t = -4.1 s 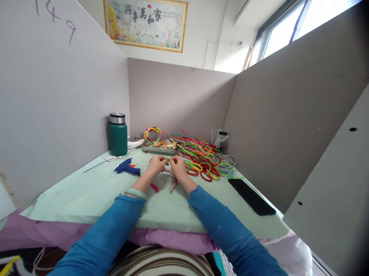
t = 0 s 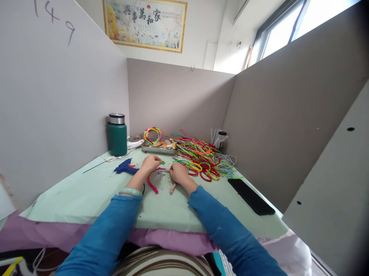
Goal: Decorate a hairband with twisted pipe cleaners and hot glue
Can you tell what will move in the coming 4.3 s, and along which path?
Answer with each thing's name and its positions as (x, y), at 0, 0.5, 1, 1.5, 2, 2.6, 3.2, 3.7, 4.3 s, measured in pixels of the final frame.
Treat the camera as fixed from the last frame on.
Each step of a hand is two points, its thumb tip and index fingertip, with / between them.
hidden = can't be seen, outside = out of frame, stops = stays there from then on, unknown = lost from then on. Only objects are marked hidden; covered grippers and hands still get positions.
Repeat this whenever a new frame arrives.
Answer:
pink and orange wrapped hairband: (163, 169) (163, 163) (163, 161) (163, 163) (162, 166) (154, 173) stops
small green pipe cleaner coil: (163, 163) (162, 159) (162, 158) (164, 160) (158, 158) (127, 141) (147, 152) stops
blue hot glue gun: (124, 166) (124, 166) (124, 166) (124, 166) (124, 166) (125, 165) (167, 151) (162, 155) (162, 156)
left hand: (162, 163)/(161, 164) (164, 159)/(161, 160) (161, 159)/(162, 161) (165, 161)/(165, 163) (160, 158)/(160, 159) (127, 141)/(128, 143) (148, 150)/(147, 151) (148, 154)/(147, 155) (149, 155)/(148, 155)
right hand: (172, 170)/(172, 171) (169, 163)/(169, 163) (169, 161)/(169, 160) (169, 163)/(169, 163) (169, 166)/(168, 166) (132, 172)/(132, 169) (163, 155)/(160, 157) (159, 160)/(158, 165) (158, 161)/(159, 168)

